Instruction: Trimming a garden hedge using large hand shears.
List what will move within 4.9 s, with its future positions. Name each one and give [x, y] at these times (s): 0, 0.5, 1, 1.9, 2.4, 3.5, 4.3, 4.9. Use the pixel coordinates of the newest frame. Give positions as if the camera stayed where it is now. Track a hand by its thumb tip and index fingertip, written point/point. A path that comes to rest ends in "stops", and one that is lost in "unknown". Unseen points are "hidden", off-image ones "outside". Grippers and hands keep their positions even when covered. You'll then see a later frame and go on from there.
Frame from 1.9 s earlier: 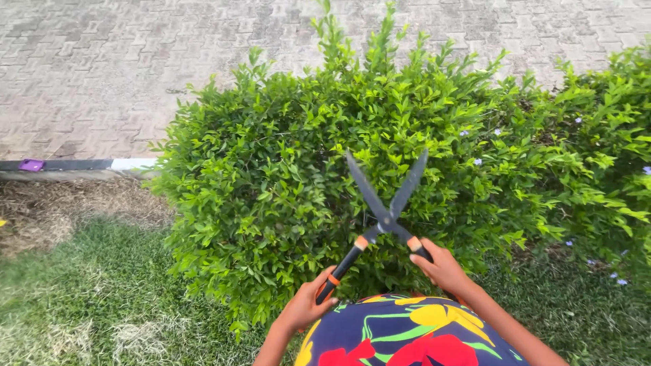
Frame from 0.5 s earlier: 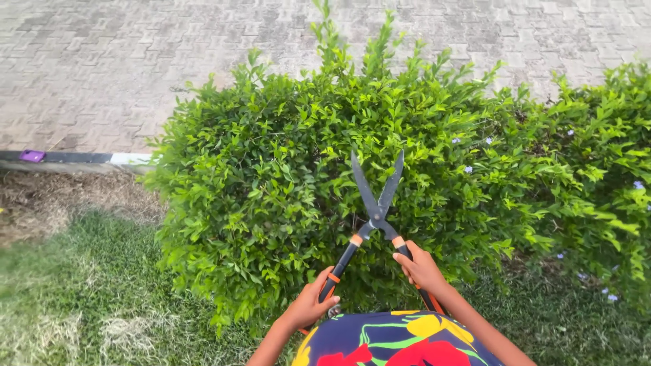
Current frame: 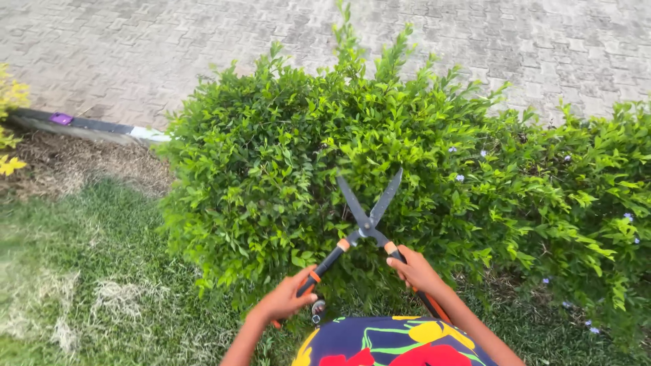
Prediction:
hedge shears with orange and black handles: [366, 229] [371, 211] [377, 209] [389, 213] [410, 188] [390, 133] [396, 130] [400, 112]
left hand: [316, 298]/[317, 266] [363, 280]/[347, 251] [369, 283]/[353, 250] [350, 291]/[346, 255] [371, 264]/[366, 232] [382, 197]/[367, 172] [392, 196]/[378, 169] [390, 183]/[375, 158]
right hand: [389, 261]/[396, 263] [377, 229]/[380, 236] [383, 229]/[387, 233] [408, 245]/[414, 249] [425, 221]/[430, 225] [397, 153]/[400, 159] [402, 153]/[404, 156] [420, 131]/[422, 136]

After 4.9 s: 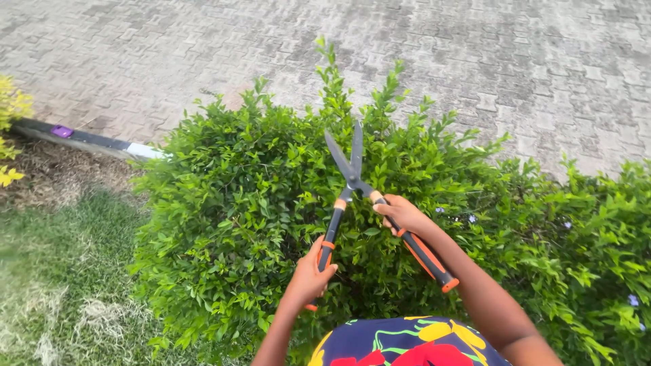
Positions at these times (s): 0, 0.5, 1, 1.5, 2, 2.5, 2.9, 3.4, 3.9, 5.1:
hedge shears with orange and black handles: [354, 185] [359, 181] [356, 168] [365, 143] [376, 124] [383, 117] [388, 122] [386, 119] [391, 110] [358, 116]
left hand: [334, 266]/[323, 233] [348, 247]/[336, 220] [315, 236]/[312, 206] [322, 201]/[324, 173] [333, 163]/[336, 149] [348, 145]/[349, 139] [369, 159]/[366, 146] [368, 161]/[366, 150] [361, 159]/[357, 139] [362, 163]/[352, 151]
right hand: [374, 206]/[378, 210] [365, 200]/[369, 206] [375, 191]/[378, 197] [380, 168]/[382, 177] [388, 144]/[389, 153] [391, 134]/[392, 143] [389, 139]/[388, 147] [389, 141]/[390, 148] [414, 135]/[412, 146] [368, 137]/[371, 144]

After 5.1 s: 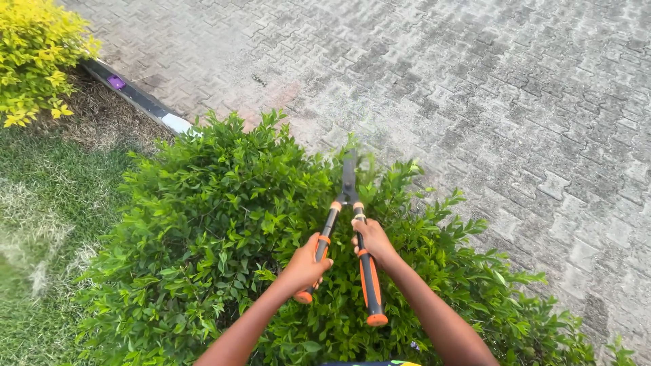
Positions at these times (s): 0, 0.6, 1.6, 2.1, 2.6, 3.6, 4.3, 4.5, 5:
hedge shears with orange and black handles: [348, 197] [340, 237] [338, 272] [322, 238] [330, 253] [362, 302] [407, 365] [429, 362] [441, 363]
left hand: [330, 262]/[327, 239] [286, 328]/[289, 285] outside/[276, 322] [311, 323]/[303, 293] [277, 344]/[278, 298] [267, 356]/[291, 314] outside/[340, 348] outside/[365, 355] outside
right hand: [354, 221]/[356, 229] [381, 273]/[378, 282] [383, 316]/[386, 321] [336, 272]/[341, 279] [362, 292]/[365, 295] [365, 359]/[367, 362] outside outside outside

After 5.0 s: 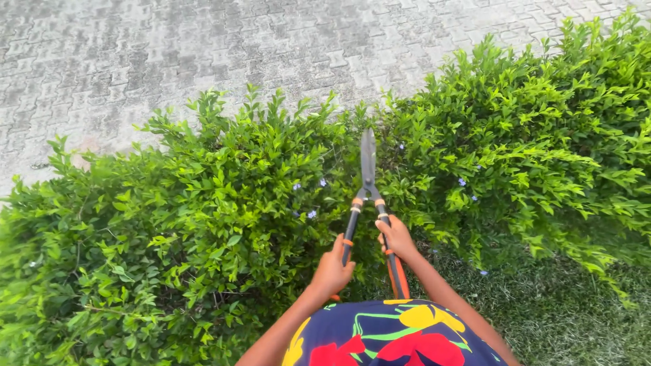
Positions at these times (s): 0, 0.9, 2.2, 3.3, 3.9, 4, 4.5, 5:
hedge shears with orange and black handles: [368, 191] [385, 271] [368, 277] [390, 280] [400, 266] [402, 256] [424, 236] [445, 228]
left hand: [351, 264]/[341, 233] [313, 344]/[323, 295] [336, 353]/[331, 312] [332, 347]/[337, 307] [342, 324]/[350, 285] [358, 325]/[360, 288] [385, 298]/[384, 262] [383, 283]/[392, 248]
right hand: [379, 222]/[382, 226] [423, 315]/[425, 309] [375, 318]/[378, 321] [406, 327]/[409, 330] [406, 311]/[409, 313] [398, 297]/[402, 301] [417, 267]/[419, 270] [463, 264]/[460, 265]

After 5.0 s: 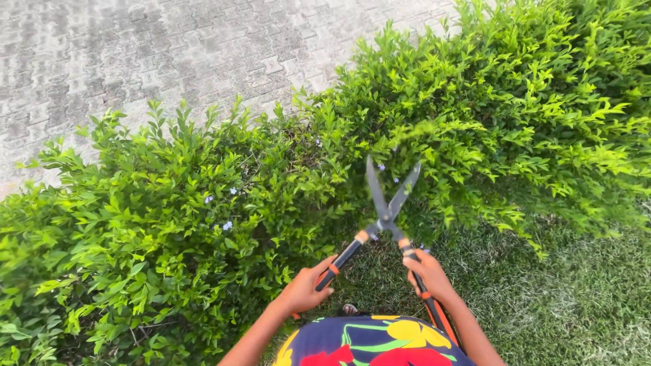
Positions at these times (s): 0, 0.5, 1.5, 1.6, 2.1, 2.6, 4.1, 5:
hedge shears with orange and black handles: [384, 226] [391, 187] [390, 197] [392, 201] [388, 246] [377, 214] [352, 201] [354, 192]
left hand: [331, 291]/[336, 254] [350, 254]/[351, 219] [365, 267]/[358, 234] [364, 272]/[358, 237] [325, 301]/[335, 264] [347, 280]/[346, 247] [328, 241]/[343, 244] [331, 238]/[351, 234]
right hand: [407, 258]/[406, 258] [397, 222]/[399, 226] [390, 226]/[392, 231] [391, 232]/[394, 237] [402, 285]/[405, 289] [379, 241]/[380, 246] [370, 233]/[360, 238] [396, 205]/[394, 198]

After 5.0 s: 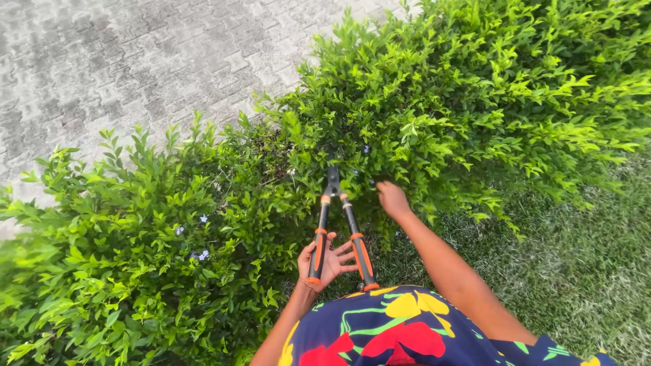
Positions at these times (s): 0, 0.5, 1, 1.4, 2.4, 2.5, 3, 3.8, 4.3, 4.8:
bunch of leafy green hedge clippings: [409, 131] [411, 131] [409, 142] [378, 195] [326, 183] [316, 181] [299, 169] [372, 180] [313, 190] [312, 184]
left hand: [315, 241]/[335, 234] [317, 238]/[338, 229] [318, 236]/[338, 227] [318, 237]/[336, 229] [327, 235]/[347, 226] [324, 235]/[345, 226] [322, 237]/[343, 227] [321, 235]/[341, 227] [326, 235]/[345, 225] [326, 234]/[347, 224]
right hand: [381, 194]/[378, 187] [405, 144]/[410, 148] [401, 142]/[399, 146] [373, 189]/[371, 190] [326, 183]/[332, 181] [317, 183]/[325, 174] [313, 179]/[315, 172] [376, 194]/[376, 189] [314, 193]/[319, 194] [318, 189]/[320, 187]

